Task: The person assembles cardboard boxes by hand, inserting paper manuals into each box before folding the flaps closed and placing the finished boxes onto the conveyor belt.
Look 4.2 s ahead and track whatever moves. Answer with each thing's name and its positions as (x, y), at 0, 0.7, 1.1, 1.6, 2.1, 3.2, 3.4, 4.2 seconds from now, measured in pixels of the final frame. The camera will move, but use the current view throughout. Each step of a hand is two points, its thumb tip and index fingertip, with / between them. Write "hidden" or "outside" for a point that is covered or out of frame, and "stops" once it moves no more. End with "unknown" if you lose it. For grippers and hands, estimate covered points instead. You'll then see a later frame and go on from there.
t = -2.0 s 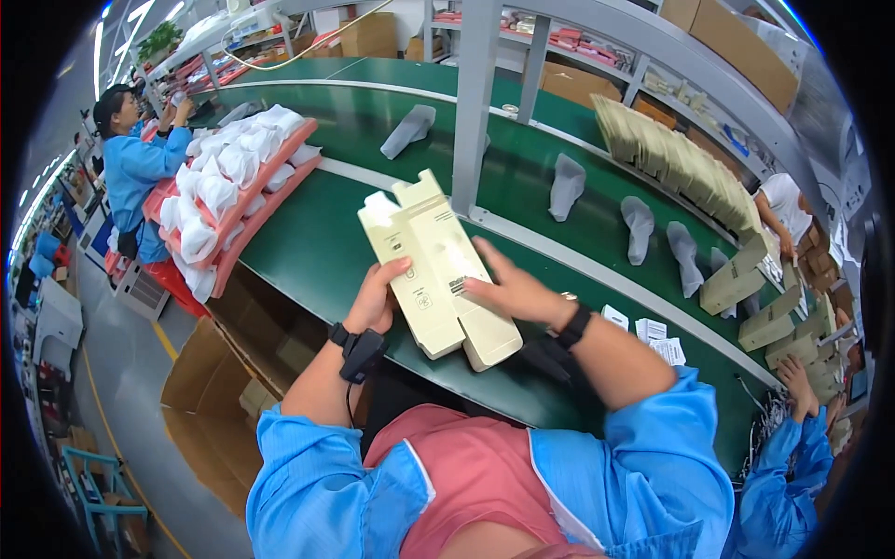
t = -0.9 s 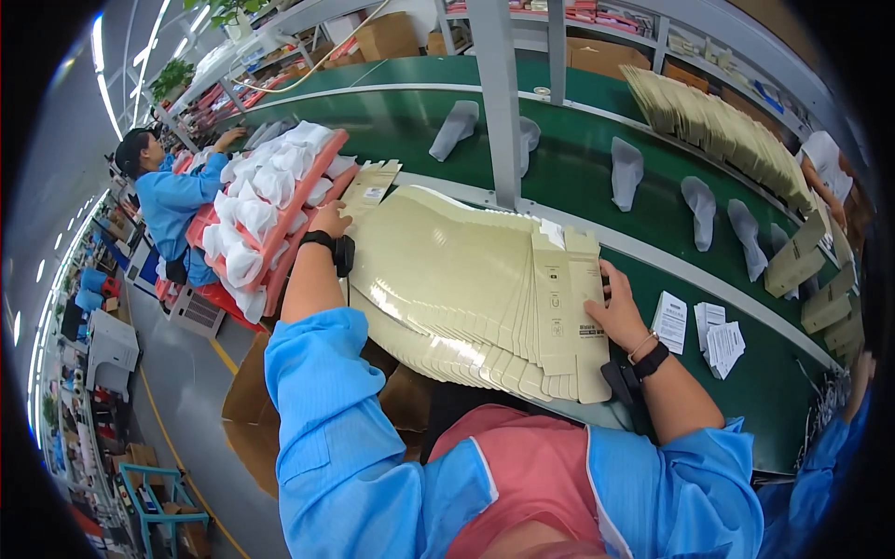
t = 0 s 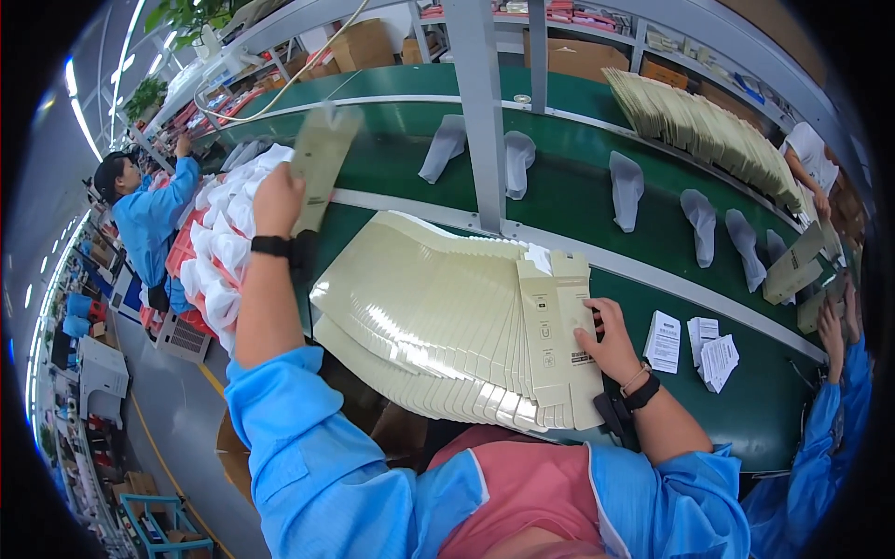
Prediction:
beige cardboard box: (319, 168) (670, 316) (769, 384) (731, 374) (729, 369) (667, 306) (711, 345) (761, 283)
white paper manual: hidden hidden hidden hidden (705, 378) (677, 349) (743, 294) hidden
left hand: (295, 180)/(297, 175) (656, 305)/(552, 221) (692, 350)/(698, 310) (670, 360)/(696, 317) (671, 358)/(709, 314) (635, 315)/(606, 267) (658, 365)/(657, 289) (606, 435)/(628, 401)
right hand: (579, 334)/(589, 301) (622, 349)/(631, 293) (732, 325)/(735, 253) (723, 329)/(704, 288) (704, 336)/(704, 305) (691, 359)/(684, 352) (744, 306)/(744, 294) (736, 272)/(744, 259)

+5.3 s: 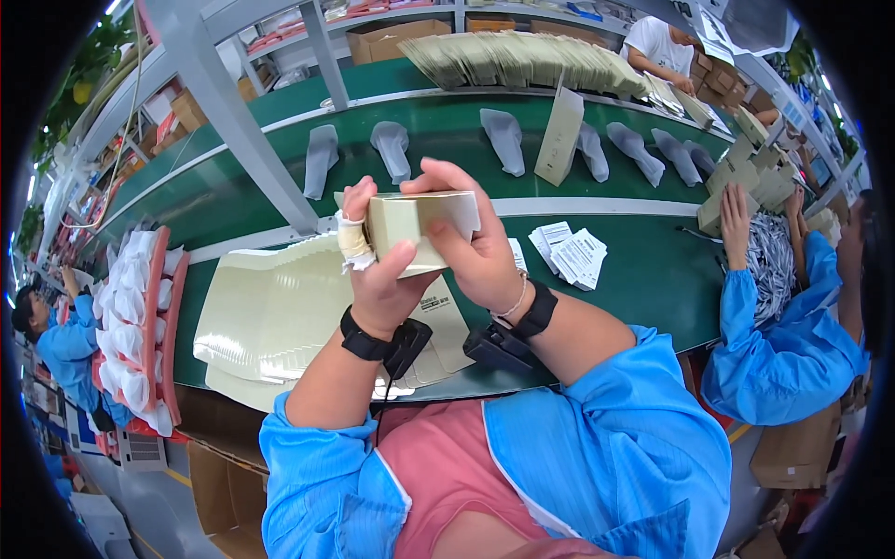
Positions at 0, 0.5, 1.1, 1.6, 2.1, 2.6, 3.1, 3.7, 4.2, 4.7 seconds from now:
beige cardboard box: (420, 231) (366, 244) (402, 252) (400, 260) (361, 237) (368, 248) (397, 210) (528, 163) stops
beige cardboard box: hidden hidden hidden hidden hidden hidden (399, 342) (408, 256) (364, 213) (394, 243)
white paper manual: hidden hidden hidden hidden (486, 271) (493, 251) hidden hidden hidden hidden
left hand: (421, 253)/(361, 191) (422, 269)/(374, 238) (442, 276)/(418, 233) (443, 290)/(387, 234) (380, 240)/(352, 207) (389, 262)/(364, 218) (438, 313)/(391, 231) (461, 337)/(456, 297) (402, 222)/(312, 172) (433, 273)/(385, 238)
right hand: (422, 247)/(432, 150) (418, 239)/(400, 172) (429, 258)/(422, 200) (430, 293)/(413, 236) (504, 311)/(485, 280) (505, 255)/(496, 247) (448, 160)/(453, 144) (447, 255)/(447, 269) (425, 281)/(420, 224) (430, 220)/(411, 154)

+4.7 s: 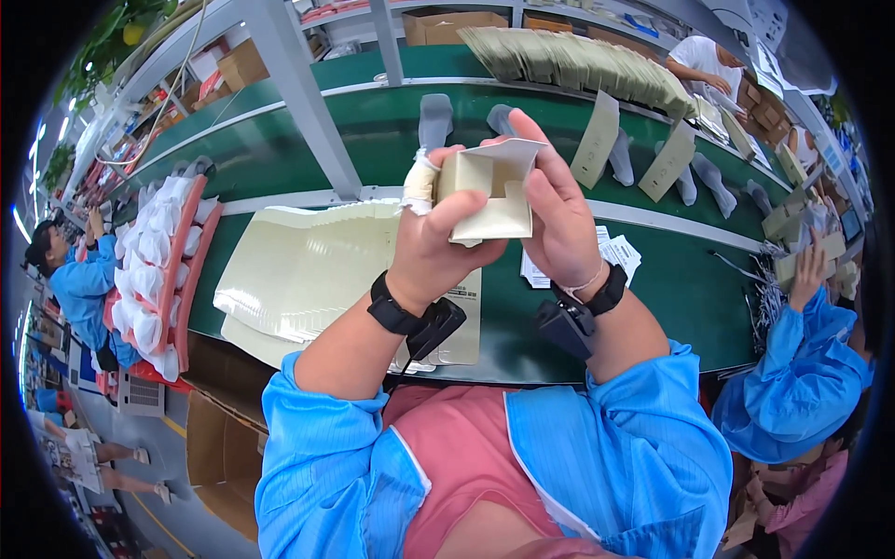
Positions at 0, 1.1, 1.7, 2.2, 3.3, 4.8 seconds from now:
beige cardboard box: (489, 193) (495, 233) (473, 196) (471, 206) (558, 151) (558, 151)
beige cardboard box: hidden hidden hidden hidden (441, 283) (489, 209)
left hand: (501, 238)/(480, 188) (504, 272)/(509, 218) (482, 215)/(444, 174) (478, 230)/(451, 186) (472, 347)/(479, 322) (496, 247)/(480, 186)
right hand: (521, 180)/(506, 121) (527, 236)/(520, 198) (541, 289)/(529, 258) (555, 263)/(546, 255) (518, 207)/(520, 201) (496, 215)/(488, 163)

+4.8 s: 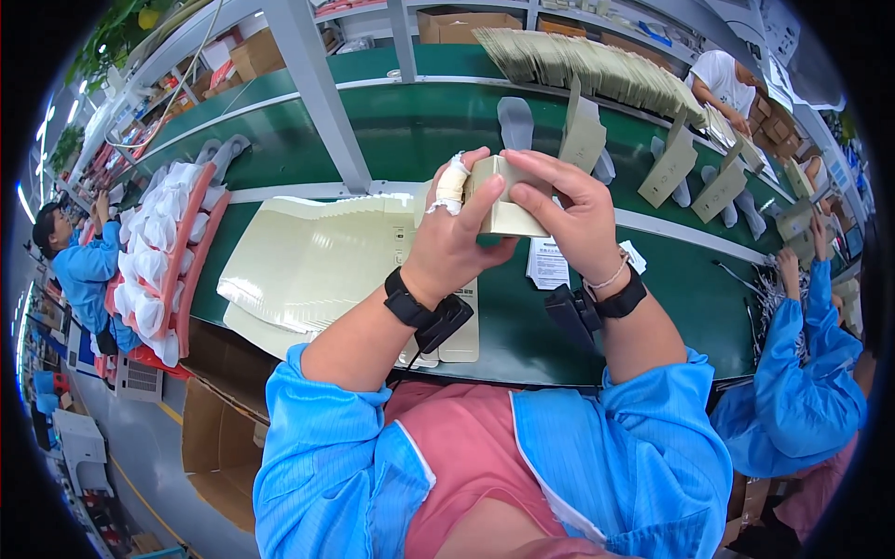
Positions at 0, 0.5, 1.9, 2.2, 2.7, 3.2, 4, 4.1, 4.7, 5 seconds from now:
beige cardboard box: (506, 200) (465, 199) (447, 199) (458, 205) (479, 216) (488, 124) (591, 140) stops
beige cardboard box: hidden hidden hidden hidden hidden (424, 276) (467, 195) (456, 186) (509, 195) (499, 202)
white paper manual: (548, 263) (537, 263) (512, 160) (510, 154) (525, 158) hidden hidden hidden hidden hidden
left hand: (509, 239)/(500, 175) (471, 214)/(437, 179) (448, 255)/(427, 188) (453, 263)/(441, 194) (470, 275)/(460, 199) (476, 289)/(466, 217) (480, 206)/(431, 159) (480, 200)/(427, 157) (507, 242)/(494, 194) (499, 251)/(484, 197)
right hand: (513, 205)/(507, 155) (535, 290)/(513, 252) (555, 165)/(557, 159) (548, 156)/(530, 144) (531, 163)/(504, 146) (514, 122)/(519, 93) (499, 256)/(493, 228) (499, 264)/(493, 232) (526, 201)/(530, 119) (514, 206)/(515, 126)

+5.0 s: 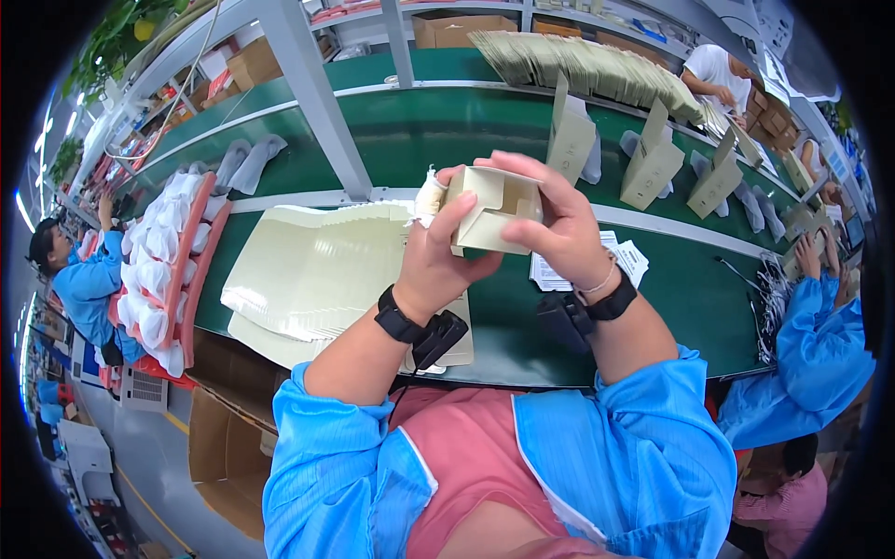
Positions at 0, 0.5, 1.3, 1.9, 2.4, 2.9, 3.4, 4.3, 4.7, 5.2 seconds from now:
beige cardboard box: (496, 210) (486, 231) (442, 204) (467, 208) (480, 181) (557, 146) (608, 150) stops
beige cardboard box: hidden hidden hidden hidden hidden (439, 275) (460, 234) (547, 196) (493, 212) (474, 238)
white paper manual: hidden hidden (539, 257) (546, 222) hidden hidden hidden hidden hidden hidden
left hand: (499, 257)/(481, 205) (504, 272)/(485, 208) (464, 230)/(423, 183) (475, 247)/(441, 190) (485, 269)/(453, 198) (468, 363)/(476, 332) (486, 297)/(483, 294) (514, 233)/(464, 176) (503, 247)/(486, 207) (495, 262)/(488, 220)
right hand: (511, 213)/(510, 132) (512, 233)/(493, 174) (545, 291)/(523, 257) (584, 219)/(578, 210) (531, 148)/(537, 141) (580, 138)/(583, 128) (536, 176)/(538, 180) (519, 204)/(520, 144) (509, 206)/(511, 143) (512, 227)/(499, 170)

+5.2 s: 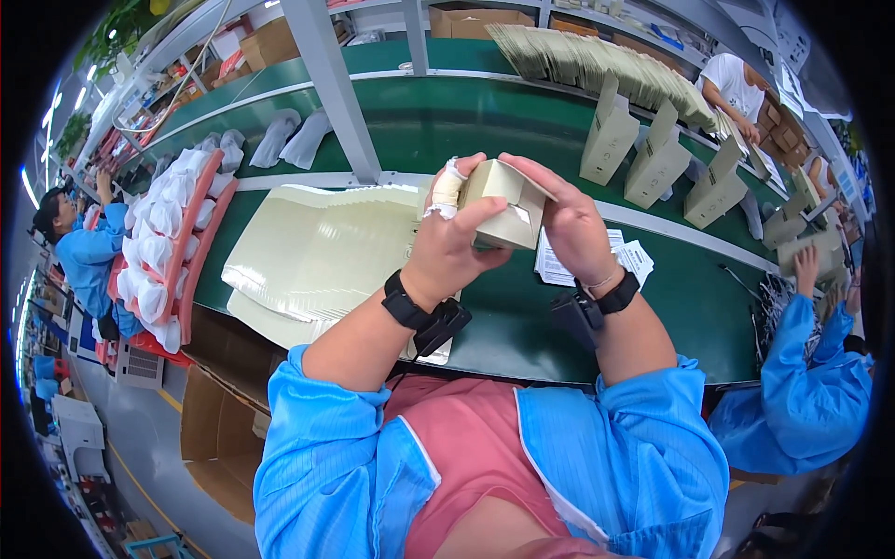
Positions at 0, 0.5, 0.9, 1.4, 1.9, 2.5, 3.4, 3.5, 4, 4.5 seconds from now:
beige cardboard box: (502, 204) (509, 209) (514, 210) (470, 198) (508, 211) (592, 144) (620, 152) stops
beige cardboard box: hidden hidden hidden hidden hidden (423, 272) (422, 194) (451, 195) (526, 184) (528, 198)
white paper manual: hidden hidden hidden (557, 251) (599, 171) hidden hidden hidden hidden hidden
left hand: (507, 245)/(506, 198) (512, 250)/(510, 191) (517, 253)/(519, 198) (479, 217)/(445, 173) (504, 257)/(478, 181) (431, 359)/(460, 296) (462, 203)/(385, 151) (484, 213)/(399, 146) (529, 230)/(523, 179) (519, 241)/(523, 177)
right hand: (530, 208)/(519, 150) (527, 214)/(519, 171) (525, 234)/(528, 175) (560, 283)/(545, 256) (609, 184)/(599, 172) (614, 135)/(618, 130) (480, 273)/(476, 226) (488, 228)/(497, 164) (542, 186)/(541, 128) (533, 223)/(531, 160)

